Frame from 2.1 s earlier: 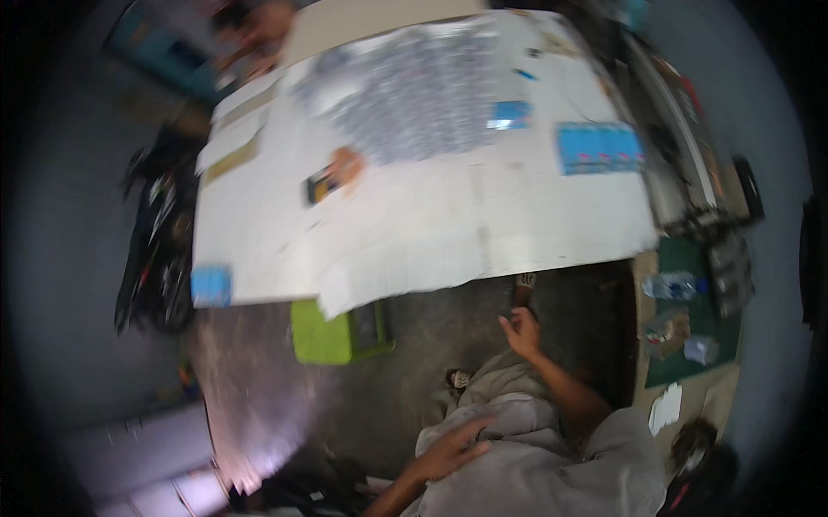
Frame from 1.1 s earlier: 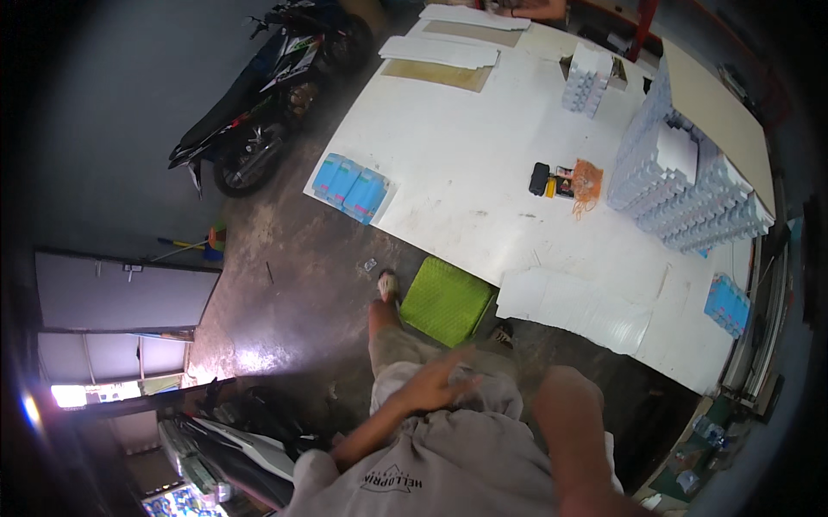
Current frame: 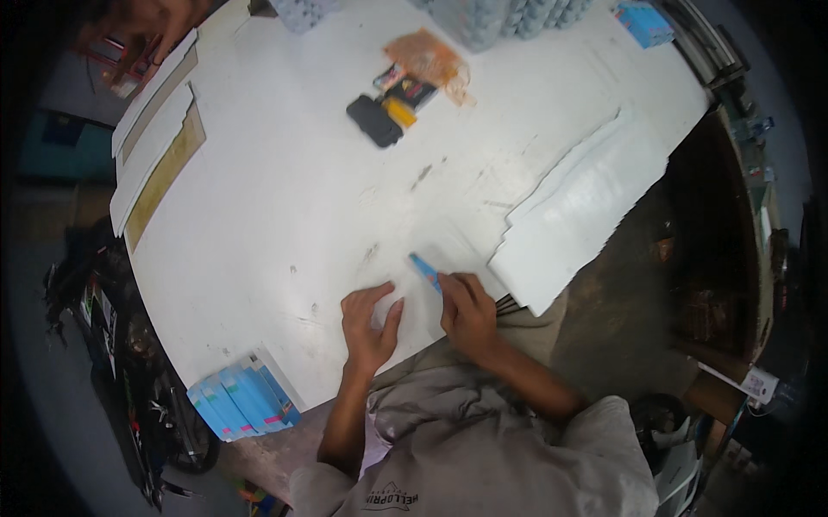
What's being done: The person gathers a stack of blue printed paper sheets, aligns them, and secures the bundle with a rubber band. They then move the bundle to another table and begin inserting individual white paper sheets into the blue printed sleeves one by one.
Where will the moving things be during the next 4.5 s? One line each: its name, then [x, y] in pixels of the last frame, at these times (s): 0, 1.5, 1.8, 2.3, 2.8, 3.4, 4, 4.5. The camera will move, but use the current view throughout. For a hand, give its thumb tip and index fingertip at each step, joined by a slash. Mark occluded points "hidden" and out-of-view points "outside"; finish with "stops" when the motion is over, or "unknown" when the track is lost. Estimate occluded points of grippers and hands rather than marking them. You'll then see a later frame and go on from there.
stack of blue printed carton sleeves: [427, 274] [403, 308] [393, 319] [397, 310] [405, 297] [401, 312] [404, 309] [410, 306]
blue and white carton sleeve: hidden [489, 269] [484, 265] [454, 268] [421, 284] hidden hidden hidden
left hand: [397, 305]/[390, 289] [406, 326]/[422, 281] [395, 342]/[409, 295] [423, 314]/[412, 272] [431, 308]/[422, 267] [422, 313]/[419, 275] [427, 315]/[431, 274] [430, 321]/[437, 282]
right hand: [436, 301]/[441, 276] [445, 313]/[452, 290] [429, 319]/[452, 279] [456, 271]/[456, 261] [439, 302]/[440, 273] [446, 298]/[451, 268] [459, 289]/[461, 260] [474, 293]/[473, 262]

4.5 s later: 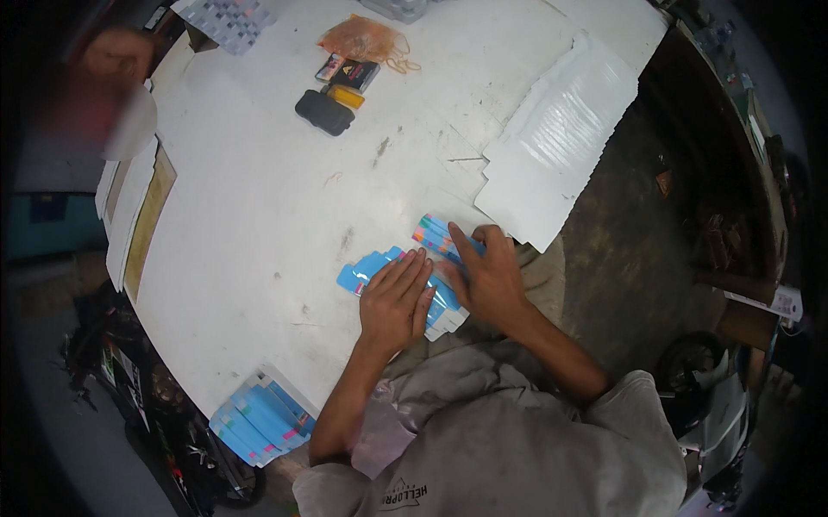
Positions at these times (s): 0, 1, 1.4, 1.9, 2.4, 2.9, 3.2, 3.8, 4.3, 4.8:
blue and white carton sleeve: hidden hidden hidden hidden hidden [478, 225] [428, 259] hidden hidden hidden
blue and white carton sleeve: hidden hidden hidden hidden hidden hidden hidden [499, 206] [430, 259] hidden
left hand: [428, 302]/[425, 258] [431, 288]/[435, 245] [437, 299]/[436, 248] [434, 282]/[430, 241] [444, 284]/[434, 240] [454, 294]/[446, 244] [435, 284]/[436, 243] [460, 286]/[449, 249] [449, 286]/[448, 242] [449, 279]/[436, 233]
right hand: [467, 262]/[457, 229] [481, 235]/[489, 212] [467, 268]/[463, 244] [450, 275]/[453, 244] [459, 247]/[466, 217] [488, 237]/[487, 202] [455, 265]/[445, 240] [488, 224]/[491, 193] [456, 266]/[455, 251] [472, 225]/[472, 194]

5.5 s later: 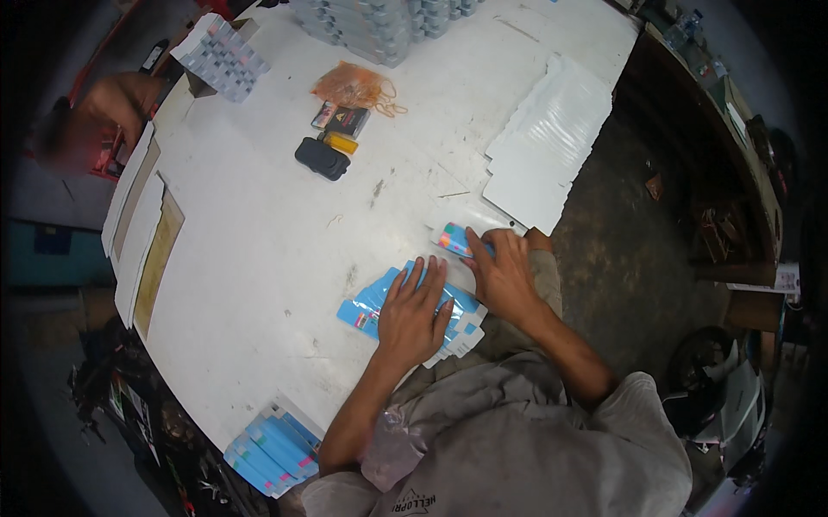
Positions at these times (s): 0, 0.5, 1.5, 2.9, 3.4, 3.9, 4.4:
blue and white carton sleeve: hidden hidden hidden [482, 232] [456, 282] hidden hidden
left hand: [453, 309]/[444, 265] [470, 323]/[446, 263] [455, 304]/[458, 261] [466, 311]/[457, 262] [463, 302]/[461, 255] [460, 304]/[457, 255] [459, 305]/[453, 256]
right hand: [477, 255]/[470, 229] [491, 238]/[496, 210] [463, 278]/[461, 259] [488, 247]/[481, 216] [511, 214]/[514, 190] [468, 286]/[462, 264] [474, 263]/[474, 244]

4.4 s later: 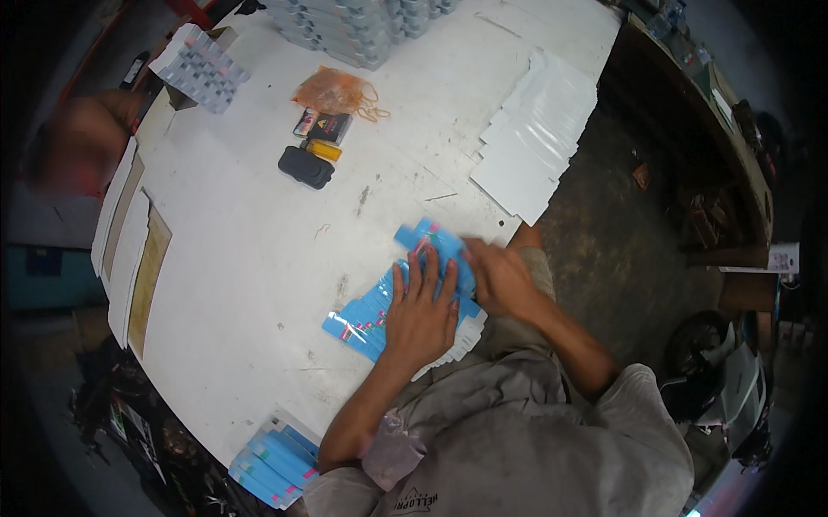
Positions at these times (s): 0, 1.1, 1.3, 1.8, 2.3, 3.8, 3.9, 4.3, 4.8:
blue and white carton sleeve: hidden [457, 240] [441, 291] hidden hidden hidden hidden hidden hidden
blue and white carton sleeve: hidden hidden hidden [466, 244] [453, 274] hidden hidden hidden hidden
blue and white carton sleeve: hidden hidden hidden hidden hidden [495, 198] [492, 208] [438, 279] hidden
left hand: [451, 307]/[443, 259] [453, 313]/[442, 267] [449, 322]/[445, 267] [461, 305]/[438, 256] [453, 304]/[441, 258] [464, 305]/[461, 270] [465, 304]/[463, 269] [458, 298]/[457, 251] [459, 294]/[452, 252]
right hand: [465, 264]/[463, 246] [470, 255]/[467, 236] [471, 258]/[473, 239] [489, 250]/[487, 242] [474, 278]/[472, 270] [495, 219]/[500, 189] [501, 227]/[497, 199] [466, 273]/[462, 254] [472, 241]/[471, 217]

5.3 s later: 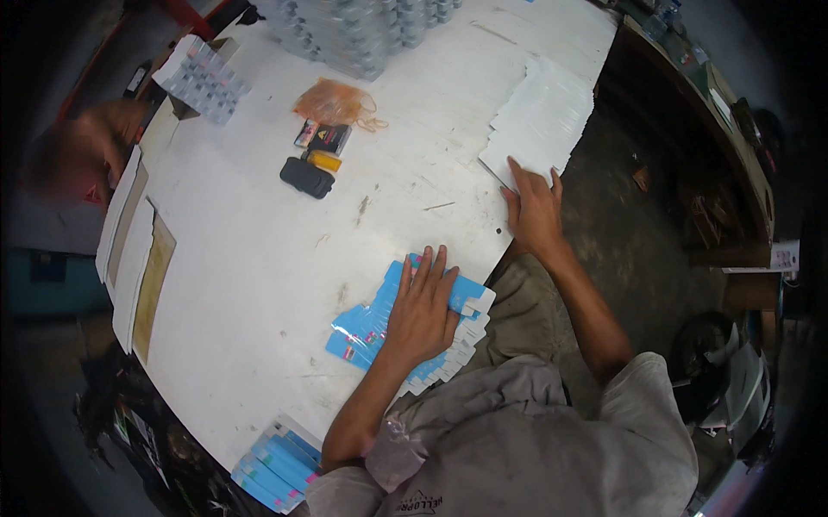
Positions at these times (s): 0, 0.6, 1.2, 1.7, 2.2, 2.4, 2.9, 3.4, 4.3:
blue and white carton sleeve: hidden [498, 201] [437, 280] hidden hidden hidden hidden hidden hidden
blue and white carton sleeve: hidden hidden hidden hidden [459, 241] [442, 277] hidden hidden hidden
blue and white carton sleeve: hidden hidden hidden hidden hidden hidden [510, 166] [441, 282] hidden
right hand: [502, 192]/[510, 161] [496, 214]/[502, 187] [462, 284]/[458, 271] [475, 236]/[470, 214] [476, 241]/[478, 237] [466, 281]/[464, 273] [513, 183]/[516, 159] [461, 272]/[458, 261] [457, 271]/[457, 276]

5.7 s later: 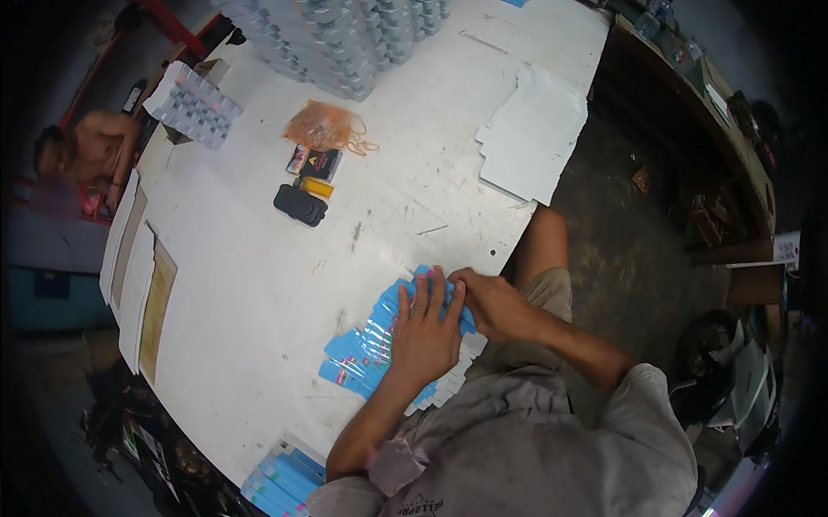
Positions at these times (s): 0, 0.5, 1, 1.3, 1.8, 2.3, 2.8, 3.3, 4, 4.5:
stack of blue printed carton sleeves: [401, 344] [404, 343] [397, 350] [405, 348] [401, 346] [422, 345] [407, 348] stops
blue and white carton sleeve: hidden hidden [440, 289] [457, 306] hidden hidden hidden hidden hidden hidden
left hand: [453, 316]/[446, 274] [481, 335]/[449, 276] [459, 317]/[447, 269] [489, 345]/[456, 273] [478, 308]/[460, 266] [481, 319]/[459, 270] [476, 316]/[464, 269] [465, 313]/[457, 270] [463, 311]/[454, 272] [474, 319]/[455, 272]
right hand: [462, 296]/[449, 282] [502, 208]/[503, 188] [466, 290]/[461, 277] [484, 300]/[481, 289] [368, 430]/[363, 391] [418, 358]/[402, 321] [492, 287]/[485, 270] [481, 250]/[474, 233] [482, 246]/[475, 230] [502, 228]/[498, 199]

